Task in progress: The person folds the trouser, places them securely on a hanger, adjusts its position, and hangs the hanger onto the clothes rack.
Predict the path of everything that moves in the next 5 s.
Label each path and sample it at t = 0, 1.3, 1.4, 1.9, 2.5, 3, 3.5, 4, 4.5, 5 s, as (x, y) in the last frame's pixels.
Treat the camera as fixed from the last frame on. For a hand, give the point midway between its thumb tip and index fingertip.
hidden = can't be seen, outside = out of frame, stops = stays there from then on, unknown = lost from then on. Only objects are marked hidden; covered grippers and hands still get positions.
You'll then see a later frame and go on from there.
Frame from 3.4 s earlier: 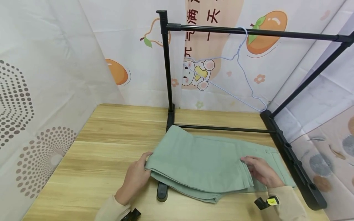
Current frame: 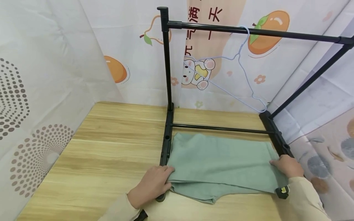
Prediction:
light green trousers: (222, 165) (223, 165) (223, 165) (223, 165) (223, 164) (223, 164) (219, 157) (211, 156) (203, 154) (204, 153)
left hand: (171, 178) (177, 137) (178, 139) (183, 141) (175, 132) (177, 137) (170, 125) (165, 136) (155, 139) (154, 151)
right hand: (276, 164) (275, 166) (275, 166) (276, 165) (276, 165) (277, 164) (271, 154) (260, 161) (253, 159) (256, 163)

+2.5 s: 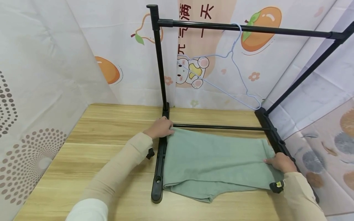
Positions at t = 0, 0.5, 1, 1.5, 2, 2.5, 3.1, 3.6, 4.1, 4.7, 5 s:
light green trousers: (219, 163) (219, 163) (215, 156) (207, 155) (199, 153) (200, 153) (200, 153) (200, 152) (201, 155) stops
left hand: (171, 132) (173, 137) (164, 126) (161, 137) (150, 140) (149, 152) (148, 166) (142, 167) (137, 172) (145, 130) (152, 124)
right hand: (272, 162) (272, 161) (267, 151) (256, 158) (249, 157) (252, 161) (254, 169) (258, 165) (259, 170) (247, 141) (243, 133)

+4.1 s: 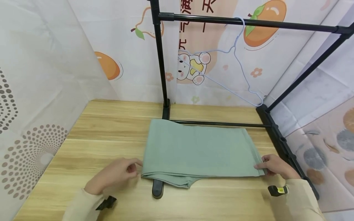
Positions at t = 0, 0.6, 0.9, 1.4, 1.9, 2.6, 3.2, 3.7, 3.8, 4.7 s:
left hand: (137, 169) (146, 127) (152, 121) (154, 121) (155, 120) (155, 123) (154, 148) (151, 166) (150, 167) (147, 148)
right hand: (260, 168) (248, 138) (244, 130) (249, 131) (246, 134) (250, 139) (254, 155) (257, 159) (257, 160) unknown

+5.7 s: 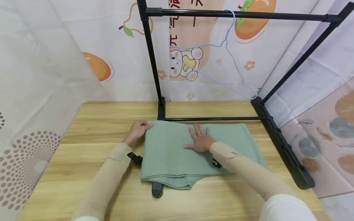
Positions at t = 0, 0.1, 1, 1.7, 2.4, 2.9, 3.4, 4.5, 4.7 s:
left hand: (150, 126) (149, 126) (150, 133) (149, 161) (148, 160) (145, 157) (149, 175) (148, 180) (149, 182)
right hand: (187, 137) (197, 135) (222, 133) (172, 154) (237, 153) (234, 156) (210, 172) (213, 178) (210, 179)

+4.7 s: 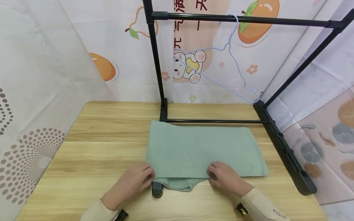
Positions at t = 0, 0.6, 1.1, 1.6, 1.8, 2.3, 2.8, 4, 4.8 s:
left hand: (150, 181) (147, 177) (147, 184) (148, 134) (152, 122) (153, 121) (150, 125) (154, 142) (150, 175)
right hand: (211, 181) (212, 177) (212, 182) (205, 135) (202, 129) (202, 129) (216, 133) unknown

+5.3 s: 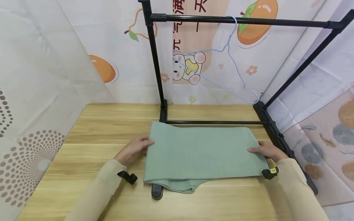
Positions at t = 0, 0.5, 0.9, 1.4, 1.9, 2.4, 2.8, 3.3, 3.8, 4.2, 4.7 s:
left hand: (152, 142) (153, 128) (151, 132) (151, 143) stops
right hand: (254, 148) (252, 145) (253, 146) (253, 146) (256, 139) (255, 132) (260, 124) (266, 107) (264, 94) (259, 81) (248, 69)

